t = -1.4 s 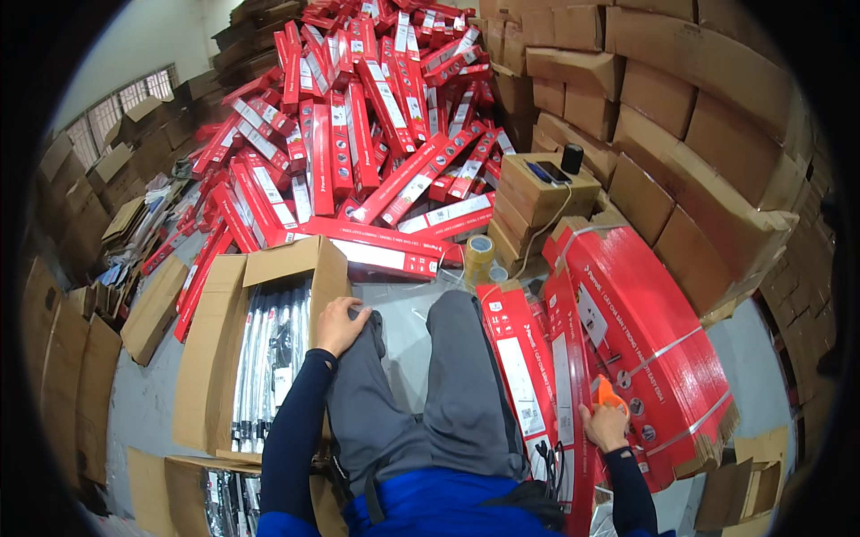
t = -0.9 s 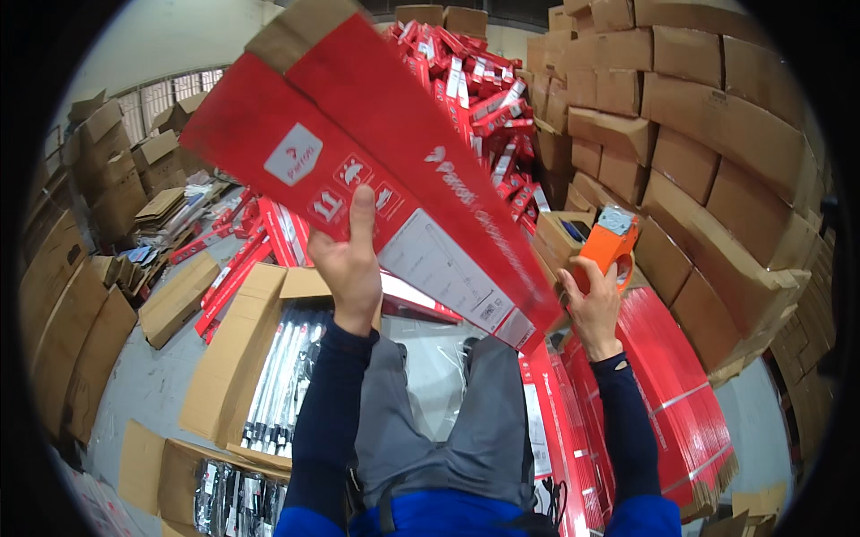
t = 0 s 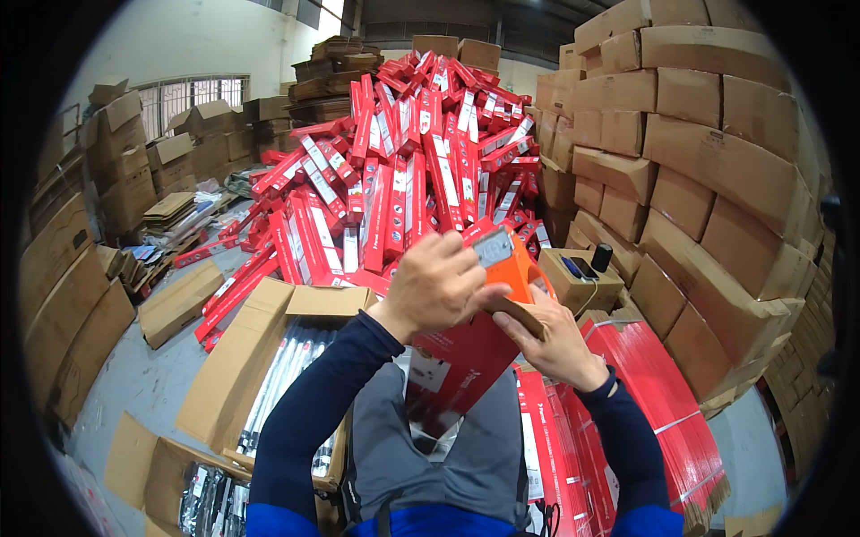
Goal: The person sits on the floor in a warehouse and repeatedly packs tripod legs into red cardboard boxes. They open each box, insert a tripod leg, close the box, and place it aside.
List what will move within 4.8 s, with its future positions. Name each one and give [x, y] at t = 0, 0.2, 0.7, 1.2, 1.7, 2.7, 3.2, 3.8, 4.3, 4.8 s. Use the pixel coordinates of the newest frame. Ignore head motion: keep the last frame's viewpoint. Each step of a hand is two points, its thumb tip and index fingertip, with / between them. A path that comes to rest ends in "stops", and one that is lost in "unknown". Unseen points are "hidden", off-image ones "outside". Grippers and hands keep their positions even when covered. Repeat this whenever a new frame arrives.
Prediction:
long red cardboard product box: [460, 352] [458, 337] [470, 364] [463, 409] [447, 417] [459, 425] [465, 429] [447, 434] [385, 441] [533, 350]
orange tape dispenser: [508, 268] [498, 265] [522, 287] [523, 351] [501, 359] [463, 430] [515, 438] [517, 424] [490, 346] [581, 384]
left hand: [500, 288]/[463, 286] [496, 320]/[451, 322] [458, 416]/[449, 321] [470, 436]/[437, 378] [440, 415]/[423, 375] [396, 404]/[428, 402] [421, 417]/[413, 427] [428, 403]/[441, 394] [395, 419]/[403, 395] [423, 402]/[440, 391]
right hand: [498, 323]/[499, 306] [488, 323]/[486, 306] [500, 322]/[494, 319] [516, 382]/[500, 364] [480, 398]/[480, 389] [475, 459]/[457, 397] [521, 448]/[511, 413] [509, 417]/[505, 407] [480, 357]/[517, 339] [595, 374]/[573, 353]

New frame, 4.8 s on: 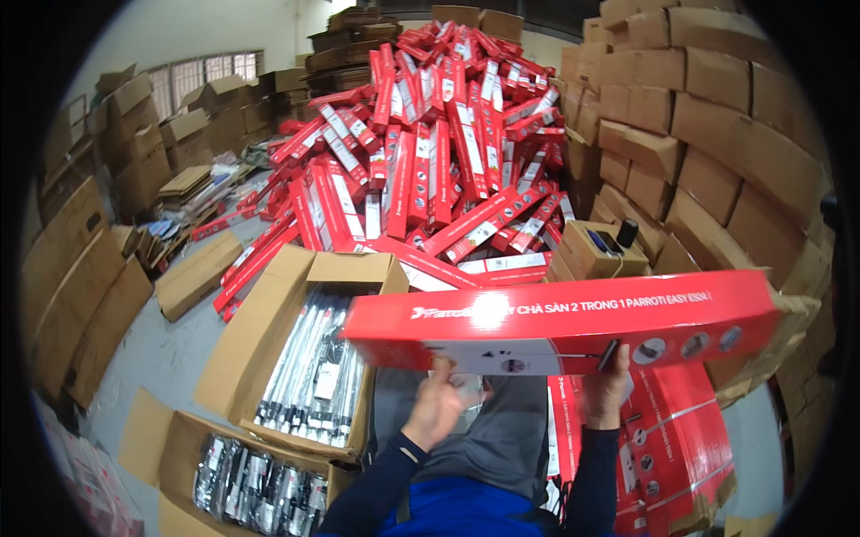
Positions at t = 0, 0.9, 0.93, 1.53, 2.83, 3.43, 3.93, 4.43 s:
long red cardboard product box: [558, 322] [490, 361] [491, 361] [499, 382] [471, 359] [472, 359] [471, 376] [466, 392]
orange tape dispenser: [607, 360] [527, 391] [528, 391] hidden [510, 253] [516, 259] [530, 351] [517, 357]
plastic-wrapped tripod leg: [329, 362] [329, 362] [329, 362] [314, 358] [470, 167] [452, 158] [453, 376] [481, 391]
left hand: [449, 371]/[466, 360] [351, 357]/[319, 345] [346, 365]/[314, 354] [336, 361]/[302, 355] [514, 293]/[468, 202] [450, 379]/[424, 258] [467, 426]/[458, 358] [466, 395]/[470, 389]
right hand: [622, 350]/[601, 327] [544, 369]/[524, 367] [547, 368]/[526, 367] [538, 371]/[528, 369] [497, 277]/[490, 288] [506, 283]/[498, 293] [516, 383]/[512, 354] [493, 396]/[497, 364]

